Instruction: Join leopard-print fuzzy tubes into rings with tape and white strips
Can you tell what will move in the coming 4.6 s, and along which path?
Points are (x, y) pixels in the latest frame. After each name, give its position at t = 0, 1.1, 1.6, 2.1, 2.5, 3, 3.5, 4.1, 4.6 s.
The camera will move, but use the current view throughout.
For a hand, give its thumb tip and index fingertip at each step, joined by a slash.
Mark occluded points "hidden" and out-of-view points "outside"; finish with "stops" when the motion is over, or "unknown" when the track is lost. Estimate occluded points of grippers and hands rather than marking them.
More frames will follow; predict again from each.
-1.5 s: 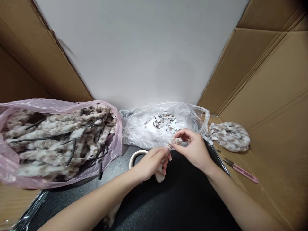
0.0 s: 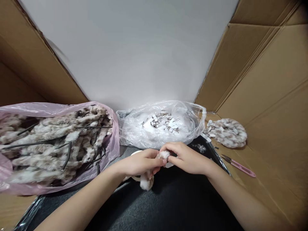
leopard-print fuzzy tube: (146, 184) (145, 180) (113, 183) (129, 186) (137, 193) (130, 180) (130, 174) (131, 172) (132, 171)
white tape roll: (140, 162) hidden (140, 170) (151, 174) (172, 177) (164, 200) (155, 186) stops
flat white plastic strip: hidden (180, 153) (133, 140) hidden hidden hidden (146, 171) (148, 170) (149, 171)
left hand: (168, 160)/(161, 167) (166, 149)/(155, 161) (124, 141)/(112, 160) (131, 163)/(129, 162) (135, 172)/(140, 164) (157, 198)/(158, 189) (157, 202)/(154, 190) (158, 200)/(154, 190) (159, 201)/(153, 193)
right hand: (167, 157)/(161, 160) (169, 157)/(167, 149) (155, 178)/(152, 171) (156, 179)/(153, 180) (167, 180)/(177, 176) (164, 205)/(171, 195) (163, 192)/(170, 184) (164, 189)/(170, 187) (167, 186)/(169, 183)

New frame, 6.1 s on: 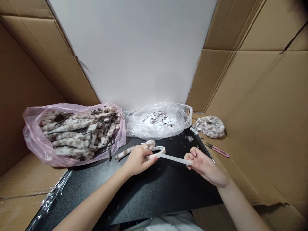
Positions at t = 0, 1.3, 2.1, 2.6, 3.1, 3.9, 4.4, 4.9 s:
leopard-print fuzzy tube: (132, 150) (140, 147) (139, 148) (140, 148) (150, 160) (141, 167) (144, 165) (145, 167)
white tape roll: (156, 152) (161, 158) (164, 151) (168, 146) stops
piece of white tape: (175, 159) (175, 176) (207, 195) (195, 171) (182, 155) (172, 153) (172, 152) (171, 149)
flat white plastic strip: (146, 144) (161, 148) (160, 147) (168, 144) hidden hidden hidden hidden
left hand: (157, 156)/(150, 161) (165, 162)/(154, 165) (165, 155)/(155, 159) (174, 154)/(167, 159) (165, 150)/(166, 151) (162, 145)/(158, 149) (163, 145)/(158, 150) (164, 151)/(163, 156)
right hand: (191, 159)/(195, 157) (168, 163)/(170, 166) (191, 173)/(201, 180) (190, 161)/(194, 162) (187, 152)/(177, 145) (181, 150)/(170, 143) (179, 152)/(169, 144) (182, 155)/(170, 145)

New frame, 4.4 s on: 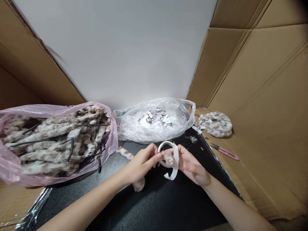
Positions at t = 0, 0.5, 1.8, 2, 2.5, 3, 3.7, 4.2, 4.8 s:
leopard-print fuzzy tube: (139, 185) (141, 188) (139, 166) (144, 187) (143, 187) (138, 193) (139, 194) stops
piece of white tape: (175, 165) (173, 162) (175, 185) (180, 178) (182, 174) (192, 169) (185, 174) (183, 172) (179, 171)
flat white plastic strip: hidden hidden hidden hidden hidden (153, 176) (162, 169) hidden hidden
left hand: (162, 154)/(157, 158) (164, 160)/(163, 167) (166, 164)/(161, 167) (165, 162)/(159, 164) (168, 163)/(163, 162) (154, 164)/(149, 171) (160, 162)/(157, 171) (162, 163)/(159, 172) (161, 159)/(165, 174)
right hand: (185, 166)/(171, 153) (188, 172)/(172, 155) (176, 173)/(181, 181) (181, 161)/(177, 169) (178, 155)/(175, 159) (188, 150)/(183, 154) (183, 154)/(175, 157) (180, 155)/(178, 157) (178, 158)/(174, 161)

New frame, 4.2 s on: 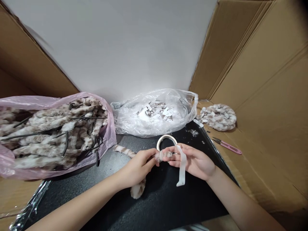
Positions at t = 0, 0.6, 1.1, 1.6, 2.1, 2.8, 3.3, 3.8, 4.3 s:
leopard-print fuzzy tube: (137, 190) (138, 190) (139, 190) (141, 189) (143, 189) (150, 165) (151, 167) (148, 185) (142, 165)
piece of white tape: (183, 167) (179, 166) (173, 174) (176, 179) (167, 176) (168, 178) (167, 178) (166, 174) hidden
left hand: (161, 158)/(158, 166) (160, 154)/(164, 168) (164, 161)/(168, 164) (165, 157)/(167, 165) (167, 158)/(163, 159) (164, 158)/(165, 158) (164, 163)/(166, 158) (165, 159)/(166, 159) (167, 176)/(174, 176)
right hand: (180, 150)/(178, 152) (178, 153)/(174, 156) (172, 161)/(174, 166) (171, 163)/(176, 173) (165, 164)/(172, 174) (163, 162)/(169, 170) (163, 160)/(168, 170) (163, 164)/(172, 164) (157, 156)/(162, 163)

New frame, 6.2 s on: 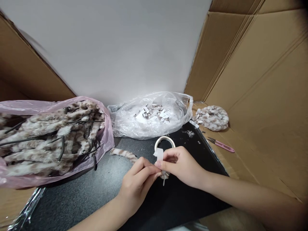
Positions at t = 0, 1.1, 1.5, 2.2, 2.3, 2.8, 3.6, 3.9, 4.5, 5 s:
leopard-print fuzzy tube: (137, 161) (146, 171) (141, 190) (140, 189) (144, 182) (141, 174) (144, 174) (138, 165) (134, 160) (145, 176)
piece of white tape: (159, 156) (162, 159) (162, 165) (156, 177) (157, 178) (158, 173) (159, 167) (159, 162) (158, 155) (159, 154)
flat white plastic strip: (164, 181) hidden hidden hidden (163, 156) (176, 188) (170, 188) (166, 188) (161, 178) (161, 173)
left hand: (155, 171)/(161, 173) (161, 166)/(155, 171) (157, 166)/(152, 169) (156, 166)/(149, 165) (158, 170)/(154, 170) (162, 198)/(164, 195) (161, 205)/(164, 200) (158, 188)/(167, 185) (156, 174)/(162, 175) (153, 164)/(157, 166)
right hand: (152, 168)/(158, 170) (156, 170)/(158, 171) (158, 173)/(156, 175) (174, 198)/(170, 193) (175, 169)/(168, 170) (162, 180)/(177, 178) (157, 173)/(162, 173) (156, 169)/(161, 169) (153, 165)/(158, 162) (156, 160)/(157, 165)

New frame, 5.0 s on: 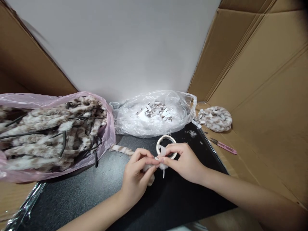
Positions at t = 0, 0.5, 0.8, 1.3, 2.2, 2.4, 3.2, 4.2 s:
leopard-print fuzzy tube: (148, 175) (149, 181) (150, 181) (132, 163) (137, 197) (136, 197) (129, 161) (130, 162)
piece of white tape: (162, 153) (163, 155) (163, 155) (163, 160) (165, 166) (162, 169) (161, 178) (157, 172)
flat white plastic strip: (164, 172) (163, 175) (168, 171) (176, 175) (165, 174) (161, 180) hidden (160, 185)
left hand: (156, 163)/(159, 166) (158, 163)/(160, 162) (159, 160)/(157, 169) (164, 164)/(159, 179) (162, 167)/(156, 174) (166, 167)/(156, 178) (157, 175)/(156, 175) (154, 177)/(157, 177)
right hand: (159, 160)/(160, 164) (159, 162)/(160, 166) (160, 161)/(160, 164) (163, 166)/(163, 170) (166, 171)/(165, 176) (165, 174)/(164, 180) (153, 167)/(158, 187) (151, 172)/(159, 165)

